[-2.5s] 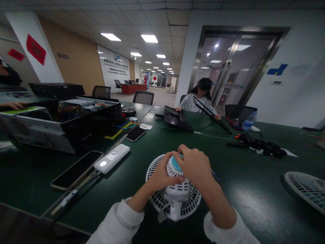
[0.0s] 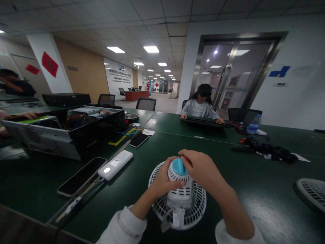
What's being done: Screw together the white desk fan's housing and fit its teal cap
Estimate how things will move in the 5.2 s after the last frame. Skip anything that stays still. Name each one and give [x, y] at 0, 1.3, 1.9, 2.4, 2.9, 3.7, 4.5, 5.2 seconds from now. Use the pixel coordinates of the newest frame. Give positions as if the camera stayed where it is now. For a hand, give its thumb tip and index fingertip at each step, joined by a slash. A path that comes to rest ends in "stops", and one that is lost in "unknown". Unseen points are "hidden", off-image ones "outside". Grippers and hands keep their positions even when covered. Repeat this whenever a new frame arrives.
right hand: [182, 158]/[178, 158] [180, 168]/[178, 166] [185, 168]/[175, 165] [178, 159]/[180, 160] [181, 162]/[178, 159] [179, 161]/[180, 162] [186, 166]/[177, 166] [181, 161]/[177, 161]

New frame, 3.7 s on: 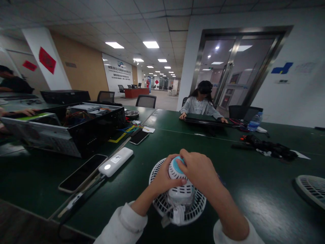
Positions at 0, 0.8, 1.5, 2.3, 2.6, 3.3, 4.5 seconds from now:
white desk fan: [179, 192] [179, 192] [179, 192] [178, 190] [178, 190] [211, 203] [269, 170]
round teal cap: [179, 165] [181, 164] [180, 164] [180, 166] [178, 169] [259, 196] [299, 213]
right hand: [180, 159]/[181, 159] [186, 163]/[177, 163] [182, 158]/[178, 158] [181, 165]/[176, 164] [182, 166]/[177, 166] [257, 192]/[244, 184] [292, 209]/[293, 205]

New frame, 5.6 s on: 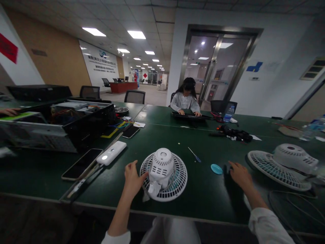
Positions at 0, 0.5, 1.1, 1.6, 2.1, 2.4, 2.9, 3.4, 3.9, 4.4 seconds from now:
small blue-handled screwdriver: [195, 155] [195, 155] [195, 155] hidden hidden hidden [197, 154] [181, 126] [168, 145] [165, 146]
right hand: [227, 168]/[228, 163] [231, 174]/[233, 172] [201, 153]/[201, 153] [166, 159]/[162, 160] [165, 161]/[162, 164] [174, 159]/[167, 158] [194, 157]/[196, 154] [187, 126]/[190, 121] [169, 133]/[166, 128] [164, 135]/[161, 131]

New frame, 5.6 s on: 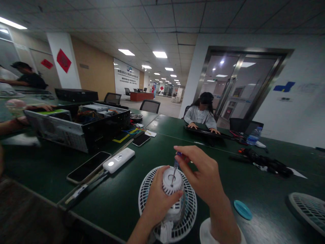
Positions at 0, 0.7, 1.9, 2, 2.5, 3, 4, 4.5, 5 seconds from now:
small blue-handled screwdriver: [176, 167] [176, 168] [174, 177] [175, 178] [176, 169] [174, 176] [174, 167] [174, 166] [174, 169]
right hand: [179, 158]/[172, 152] [180, 159]/[171, 153] [172, 163]/[164, 156] [171, 162]/[167, 155] [178, 160]/[168, 149] [173, 160]/[168, 153] [175, 156]/[169, 145] [177, 158]/[167, 148] [174, 158]/[169, 150]

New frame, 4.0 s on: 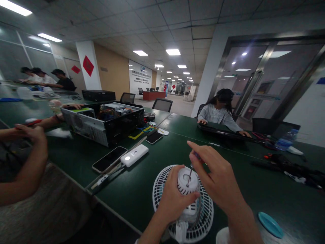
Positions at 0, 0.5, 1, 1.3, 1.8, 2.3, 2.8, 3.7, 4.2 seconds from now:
small blue-handled screwdriver: [192, 167] [191, 166] [192, 169] [193, 168] [193, 176] [192, 176] [197, 170] [194, 179] [192, 179]
right hand: [193, 156]/[186, 144] [195, 158]/[185, 147] [191, 157]/[186, 149] [196, 158]/[186, 147] [193, 158]/[188, 153] [194, 159]/[187, 145] [201, 164]/[187, 149] [194, 161]/[188, 159] [189, 157]/[186, 155]

